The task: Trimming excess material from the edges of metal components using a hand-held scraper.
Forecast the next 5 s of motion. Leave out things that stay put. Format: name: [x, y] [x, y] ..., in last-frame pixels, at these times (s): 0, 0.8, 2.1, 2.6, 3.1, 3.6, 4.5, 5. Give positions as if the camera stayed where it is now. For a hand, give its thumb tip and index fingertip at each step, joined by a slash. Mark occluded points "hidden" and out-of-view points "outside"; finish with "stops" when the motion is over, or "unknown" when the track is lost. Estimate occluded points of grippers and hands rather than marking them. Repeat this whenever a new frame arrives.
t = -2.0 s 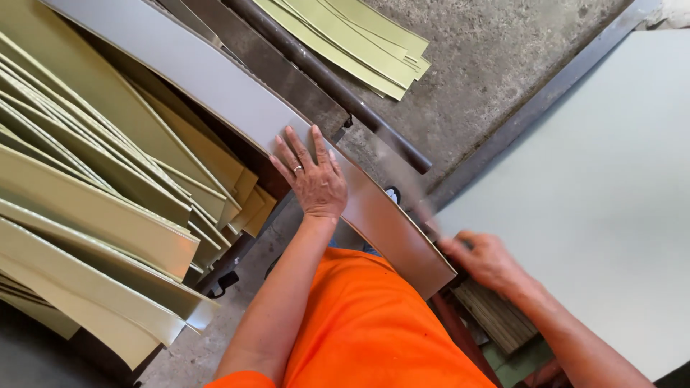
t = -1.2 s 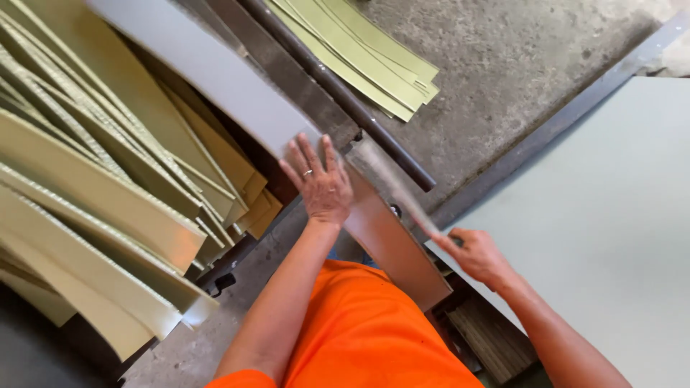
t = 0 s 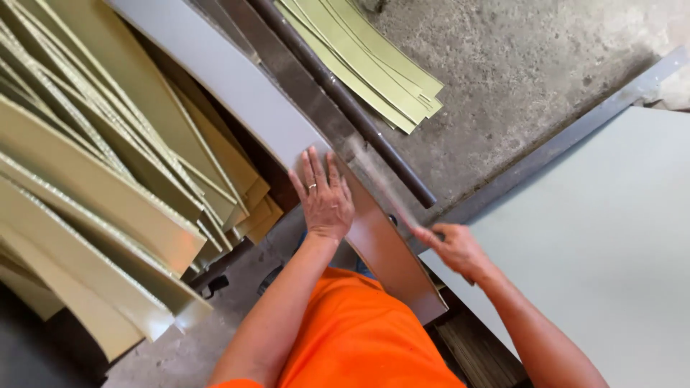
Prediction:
long curved metal strip, grey and gold: [276, 125] [291, 112] [290, 105] [307, 119] [374, 232] [364, 238] [368, 234] [369, 234]
flat metal scraper bar with dark handle: [401, 210] [396, 194] [370, 154] [391, 148] [448, 264] [457, 254] [399, 228] [411, 199]
left hand: [347, 176]/[329, 148] [355, 178]/[311, 116] [337, 163]/[287, 93] [341, 167]/[292, 96] [353, 212]/[307, 141] [357, 221]/[316, 148] [359, 220]/[319, 149] [349, 209]/[306, 140]
right hand: [415, 232]/[429, 238] [416, 202]/[425, 217] [392, 163]/[414, 182] [389, 202]/[423, 197] [438, 314]/[454, 318] [459, 298]/[473, 310] [421, 252]/[442, 248] [428, 229]/[437, 240]

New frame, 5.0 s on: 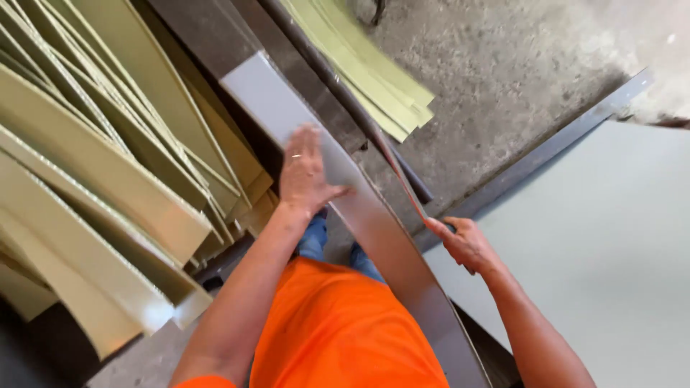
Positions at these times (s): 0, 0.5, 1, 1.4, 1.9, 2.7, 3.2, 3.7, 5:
long curved metal strip, grey and gold: [372, 226] [362, 212] [366, 215] [356, 211] [349, 212] [352, 211] [351, 204] [361, 208] [384, 233]
flat metal scraper bar with dark handle: [410, 194] [422, 174] [380, 178] [401, 122] [352, 151] [340, 136] [360, 82] [350, 126] [369, 134]
left hand: [351, 203]/[310, 134] [347, 191]/[294, 123] [347, 189]/[295, 121] [322, 168]/[267, 98] [321, 168]/[269, 96] [308, 159]/[259, 88] [310, 156]/[262, 83] [311, 156]/[264, 83] [313, 162]/[319, 134]
right hand: [428, 221]/[435, 234] [427, 183]/[436, 207] [396, 199]/[413, 206] [407, 158]/[416, 180] [372, 170]/[394, 188] [358, 155]/[376, 172] [377, 97]/[387, 125] [351, 160]/[368, 168] [382, 180]/[392, 188]

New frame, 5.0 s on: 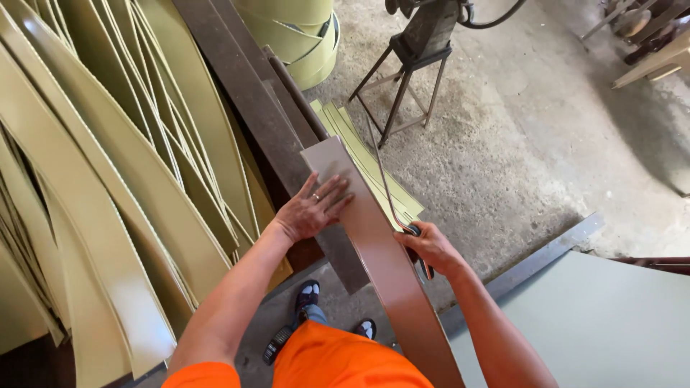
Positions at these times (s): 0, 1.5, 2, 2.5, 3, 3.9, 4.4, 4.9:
long curved metal strip, grey and gold: [397, 282] [297, 116] [262, 123] [256, 116] [262, 109] [385, 226] [371, 250] [372, 241]
flat metal scraper bar with dark handle: [389, 199] [418, 255] [400, 265] [394, 290] [409, 274] [424, 177] [409, 231] [390, 168]
left hand: [341, 216]/[354, 192] [331, 208]/[318, 219] [313, 201]/[304, 210] [313, 205]/[304, 213] [319, 208]/[310, 214] [254, 205]/[246, 190] [285, 156]/[286, 136] [316, 182]/[289, 145]
right hand: [397, 236]/[404, 245] [436, 296]/[447, 310] [429, 312]/[428, 308] [419, 315]/[421, 332] [432, 299]/[428, 321] [435, 239]/[453, 222] [400, 271]/[410, 276] [406, 196]/[410, 208]

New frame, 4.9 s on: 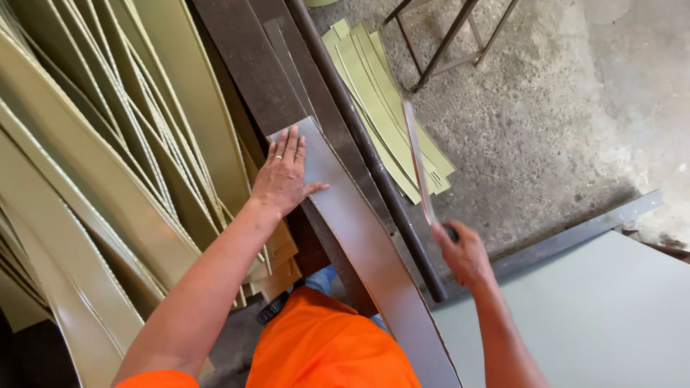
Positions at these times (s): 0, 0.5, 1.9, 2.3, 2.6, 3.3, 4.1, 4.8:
long curved metal strip, grey and gold: [383, 275] [379, 269] [377, 272] [381, 281] [398, 239] [269, 100] [250, 127] [250, 128]
flat metal scraper bar with dark handle: [422, 183] [380, 170] [375, 173] [440, 268] [445, 197] [353, 273] [354, 267] [389, 258]
left hand: [327, 191]/[298, 138] [328, 193]/[300, 138] [331, 186]/[304, 130] [331, 185]/[303, 129] [379, 275]/[349, 270] [295, 193]/[293, 202] [313, 218]/[301, 226] [311, 216]/[298, 223]
right hand: [433, 228]/[437, 236] [394, 188]/[401, 204] [393, 191]/[403, 210] [415, 310]/[428, 312] [420, 244]/[433, 249] [365, 326]/[375, 322] [366, 315]/[376, 317] [378, 334]/[392, 337]

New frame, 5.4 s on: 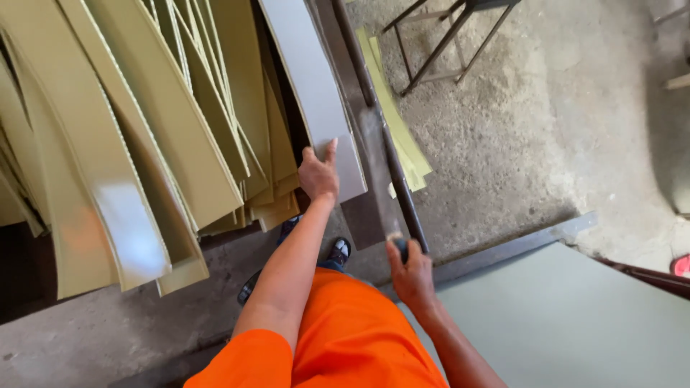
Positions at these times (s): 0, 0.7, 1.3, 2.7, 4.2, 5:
long curved metal strip, grey and gold: [293, 38] [300, 52] [306, 54] [302, 67] stops
flat metal scraper bar with dark handle: [383, 194] [375, 183] [405, 154] [372, 196] [385, 128] [387, 152]
left hand: [335, 136]/[317, 151] [340, 164]/[322, 176] [342, 164]/[323, 177] [331, 154]/[307, 86] stops
right hand: [389, 242]/[400, 251] [385, 224]/[395, 232] [395, 220]/[404, 234] [370, 246]/[381, 250] [379, 193]/[390, 202] [371, 204]/[384, 212]

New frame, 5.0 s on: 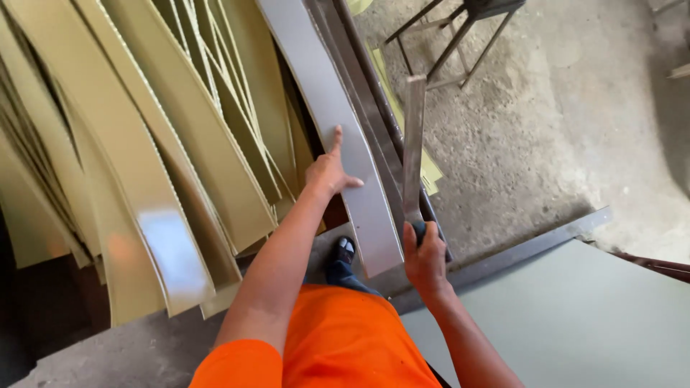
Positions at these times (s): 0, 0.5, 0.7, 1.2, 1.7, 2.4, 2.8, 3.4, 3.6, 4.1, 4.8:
long curved metal strip, grey and gold: [327, 102] [340, 144] [351, 157] [351, 155] [353, 154] [366, 190] [364, 192] [366, 188] [366, 194] [370, 206] [371, 203]
flat metal scraper bar with dark handle: [412, 172] [402, 221] [411, 189] [408, 154] [415, 188] [478, 116] [413, 145] [391, 179] [420, 164] [395, 146] [377, 165]
left hand: [359, 181]/[331, 119] [365, 194]/[327, 138] [362, 182]/[330, 123] [362, 184]/[331, 125] [363, 185]/[332, 125] [357, 174]/[327, 113] [354, 180]/[322, 118] [355, 182]/[324, 122] [355, 181]/[322, 120] [347, 157]/[312, 98] [349, 159]/[316, 100]
right hand: [401, 223]/[413, 229] [414, 268]/[424, 266] [421, 249]/[430, 255] [411, 215]/[425, 230] [412, 238]/[425, 247] [440, 205]/[439, 219] [410, 211]/[420, 226] [406, 227]/[419, 238] [417, 228]/[426, 243] [410, 208]/[419, 224] [401, 200]/[413, 207]

